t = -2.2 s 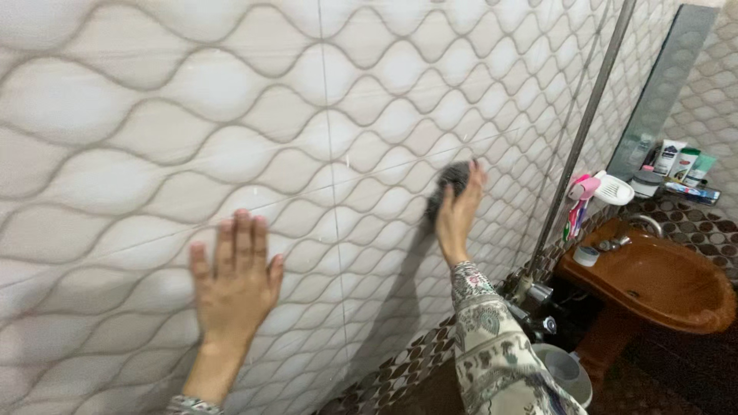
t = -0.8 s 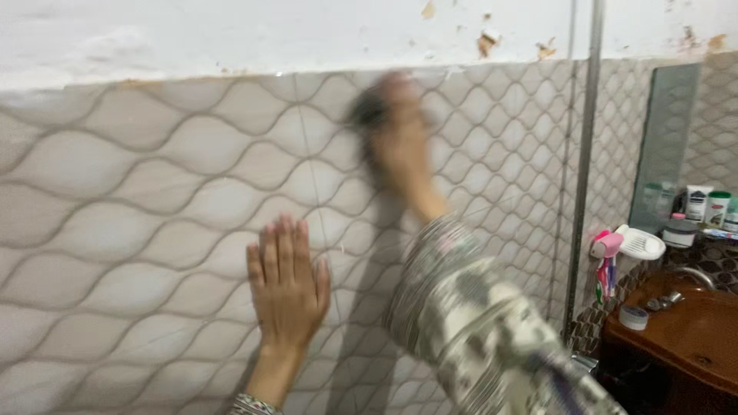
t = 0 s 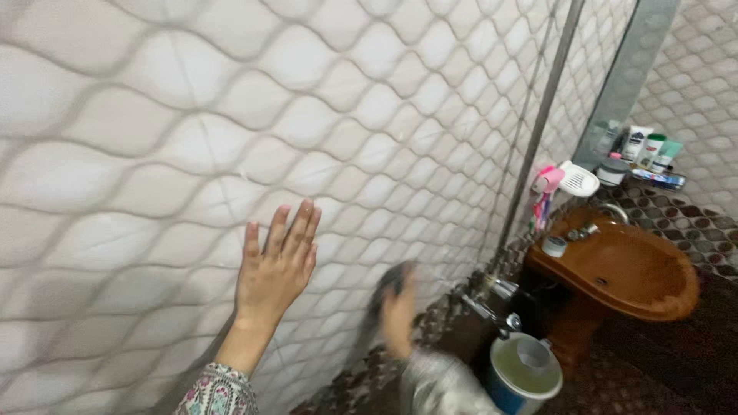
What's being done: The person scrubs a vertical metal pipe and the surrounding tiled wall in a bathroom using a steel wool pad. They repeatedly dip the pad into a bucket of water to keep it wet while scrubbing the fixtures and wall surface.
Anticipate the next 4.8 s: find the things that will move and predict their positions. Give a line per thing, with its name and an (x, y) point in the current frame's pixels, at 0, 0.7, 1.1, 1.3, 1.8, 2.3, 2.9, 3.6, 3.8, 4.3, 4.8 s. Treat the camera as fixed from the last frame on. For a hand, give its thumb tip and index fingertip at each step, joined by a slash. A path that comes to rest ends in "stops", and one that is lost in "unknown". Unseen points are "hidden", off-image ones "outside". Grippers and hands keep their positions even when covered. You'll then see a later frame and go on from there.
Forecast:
steel wool pad: (391, 285) (378, 232) (426, 191) (378, 161) (376, 121) (340, 60) (358, 115) (457, 154) (412, 274) (414, 306) (391, 329)
left hand: (313, 245)/(318, 207) (337, 240)/(341, 206) (336, 239)/(338, 207) (332, 241)/(331, 207) (340, 172)/(329, 129) (324, 120)/(285, 71) (323, 108)/(291, 53) (369, 198)/(367, 157) (376, 250)/(382, 213) (372, 300)/(383, 271) (357, 308)/(354, 279)
right hand: (390, 282)/(410, 255) (372, 252)/(379, 218) (422, 196)/(446, 160) (378, 182)/(375, 141) (371, 150)/(371, 100) (340, 94)/(340, 39) (368, 132)/(367, 84) (454, 171)/(475, 139) (415, 283)/(425, 244) (427, 297)/(426, 286) (386, 329)/(411, 302)

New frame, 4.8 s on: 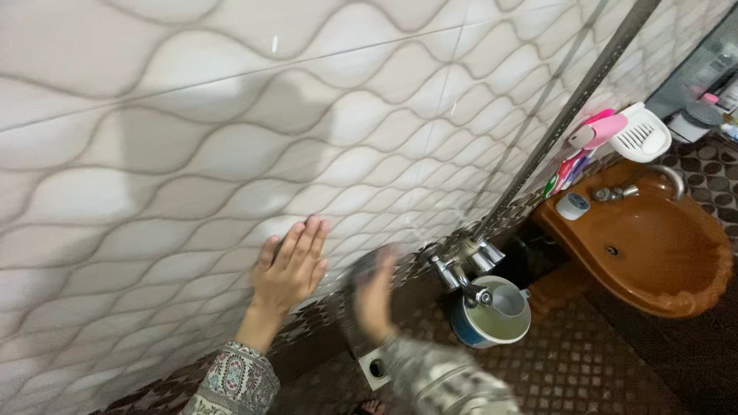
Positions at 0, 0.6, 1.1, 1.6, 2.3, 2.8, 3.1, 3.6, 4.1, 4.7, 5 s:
steel wool pad: (368, 272) (372, 249) (407, 238) (471, 134) (518, 5) outside outside outside outside (597, 114) (612, 182)
left hand: (325, 259)/(325, 225) (312, 226)/(315, 192) (381, 200)/(389, 161) (445, 142)/(443, 96) outside outside outside outside outside (544, 102)/(572, 65) (551, 194)/(541, 166)
right hand: (361, 272)/(395, 246) (373, 250)/(403, 217) (406, 234)/(439, 209) (457, 136)/(505, 99) (508, 31)/outside outside outside outside (689, 17)/outside (597, 131)/(589, 108) (610, 188)/(610, 155)

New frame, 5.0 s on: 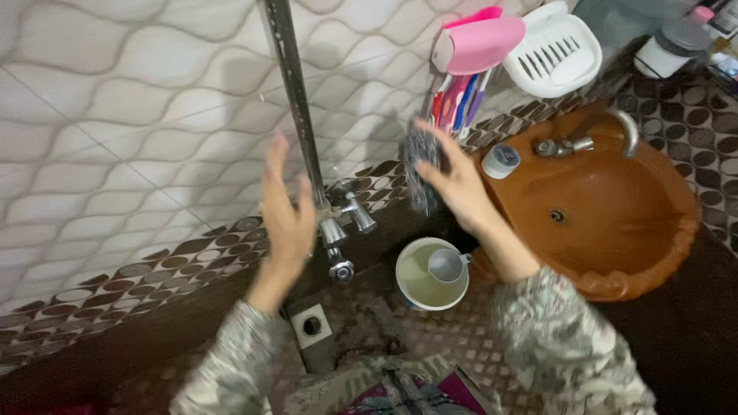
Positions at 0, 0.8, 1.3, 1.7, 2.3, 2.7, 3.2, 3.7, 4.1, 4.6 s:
steel wool pad: (422, 164) (512, 306) (506, 317) (474, 311) (466, 318) (454, 313) (470, 306) (454, 281) (468, 229) (578, 217)
translucent white plastic mug: (445, 265) (445, 265) (445, 265) (445, 265) (426, 271) (415, 271) (431, 278) (473, 267) (462, 237) (527, 230)
left hand: (308, 179)/(287, 142) (439, 303)/(439, 282) (448, 289)/(440, 283) (430, 273)/(417, 269) (405, 270)/(404, 272) (423, 285)/(418, 265) (417, 280)/(410, 262) (454, 272)/(450, 240) (446, 250)/(441, 215) (510, 233)/(512, 207)
right hand: (419, 171)/(419, 128) (515, 299)/(512, 289) (509, 308)/(508, 303) (481, 307)/(479, 302) (472, 317)/(469, 315) (459, 311)/(462, 305) (470, 299)/(474, 290) (442, 271)/(442, 255) (470, 226)/(472, 212) (577, 207)/(569, 196)

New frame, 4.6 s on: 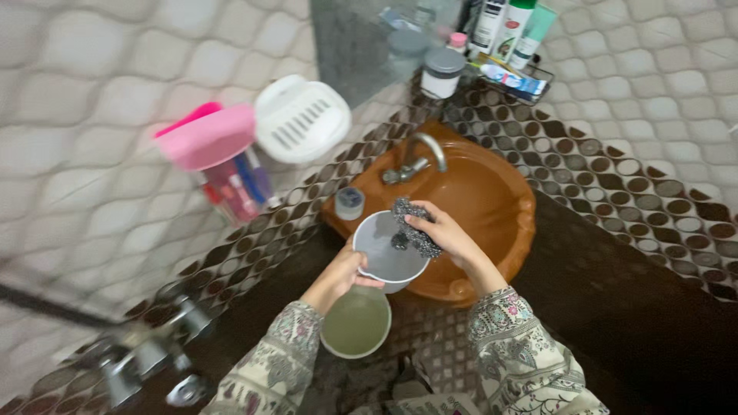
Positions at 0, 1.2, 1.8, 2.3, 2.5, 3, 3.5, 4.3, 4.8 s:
steel wool pad: (415, 227) (458, 221) (109, 64) outside outside hidden outside outside outside
translucent white plastic mug: (390, 249) (466, 208) hidden hidden hidden hidden hidden hidden hidden
left hand: (365, 262)/(367, 231) (441, 214)/(444, 214) (152, 183)/(171, 168) outside outside unknown
right hand: (407, 218)/(404, 207) (459, 209)/(448, 211) (134, 81)/(103, 16) outside outside unknown

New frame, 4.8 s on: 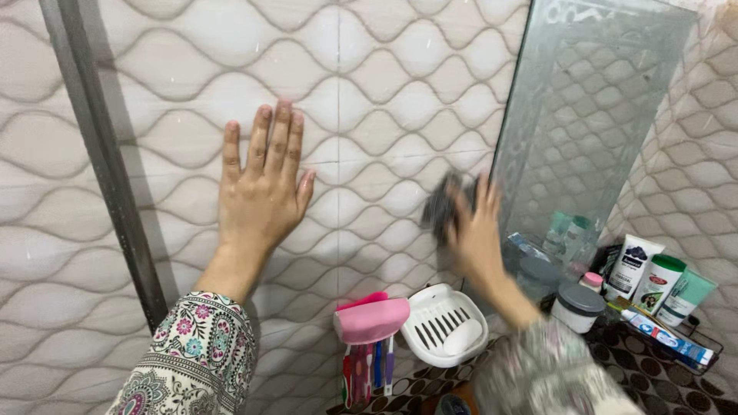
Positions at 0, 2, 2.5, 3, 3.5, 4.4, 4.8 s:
steel wool pad: (450, 205) hidden (313, 92) (376, 65) (433, 20) (409, 162) outside
left hand: (312, 170)/(296, 113) (260, 272)/(242, 231) (256, 228)/(227, 184) (276, 181)/(254, 137) (298, 116)/(272, 58) (303, 92)/(280, 26) (179, 135)/(162, 65)

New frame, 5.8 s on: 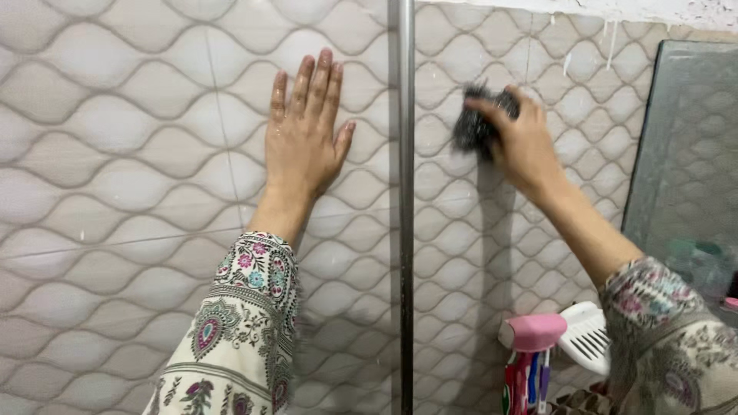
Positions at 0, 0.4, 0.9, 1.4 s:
steel wool pad: (482, 120) (451, 52) (381, 113) (378, 38)
left hand: (353, 123)/(336, 63) (336, 156)/(323, 101) (343, 166)/(321, 115) (315, 170)/(291, 121)
right hand: (487, 139)/(469, 102) (442, 80)/(448, 30) (391, 148)/(391, 90) (387, 41)/(398, 10)

